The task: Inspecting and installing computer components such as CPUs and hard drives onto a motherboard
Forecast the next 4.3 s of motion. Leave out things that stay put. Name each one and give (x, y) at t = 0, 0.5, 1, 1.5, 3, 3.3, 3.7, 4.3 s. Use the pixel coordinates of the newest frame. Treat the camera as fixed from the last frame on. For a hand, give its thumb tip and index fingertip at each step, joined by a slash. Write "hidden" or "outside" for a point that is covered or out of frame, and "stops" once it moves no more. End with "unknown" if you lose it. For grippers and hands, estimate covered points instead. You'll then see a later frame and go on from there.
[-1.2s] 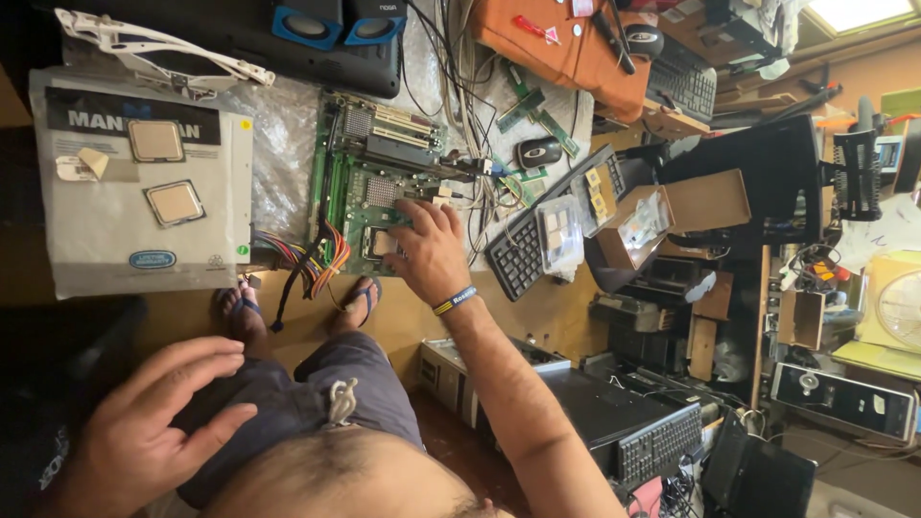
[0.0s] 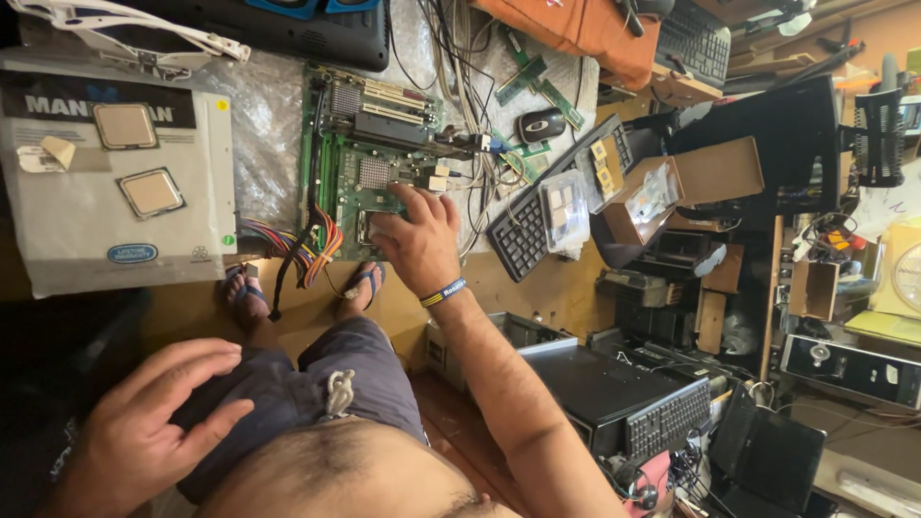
metal CPU socket load plate: hidden hidden (419, 230) (419, 230) (420, 228) (390, 225) (384, 224) (377, 223)
left hand: (246, 404)/(238, 358) (365, 364)/(365, 333) (389, 283)/(392, 239) (374, 268)/(392, 233) (376, 310)/(384, 289) (366, 331)/(369, 303) (363, 324)/(371, 286) (376, 300)/(379, 263)
right hand: (372, 234)/(374, 226) (372, 232)/(375, 227) (435, 283)/(443, 259) (435, 271)/(444, 250) (406, 266)/(399, 249) (399, 231)/(391, 211) (367, 212)/(364, 195) (385, 204)/(388, 198)

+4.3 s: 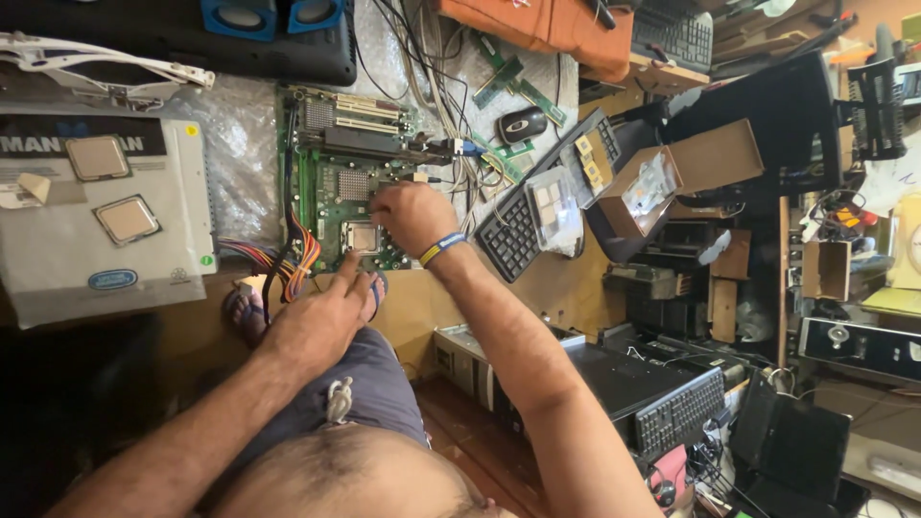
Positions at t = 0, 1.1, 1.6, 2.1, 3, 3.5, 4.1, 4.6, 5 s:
left hand: (364, 313)/(363, 276) (358, 342)/(366, 295) (365, 319)/(367, 260) (339, 309)/(358, 253) (285, 387)/(286, 348) outside unknown
right hand: (367, 217)/(371, 212) (375, 213)/(390, 197) (375, 191)/(379, 197) (372, 208)/(388, 200) (410, 301)/(435, 300) (429, 258)/(434, 253) unknown

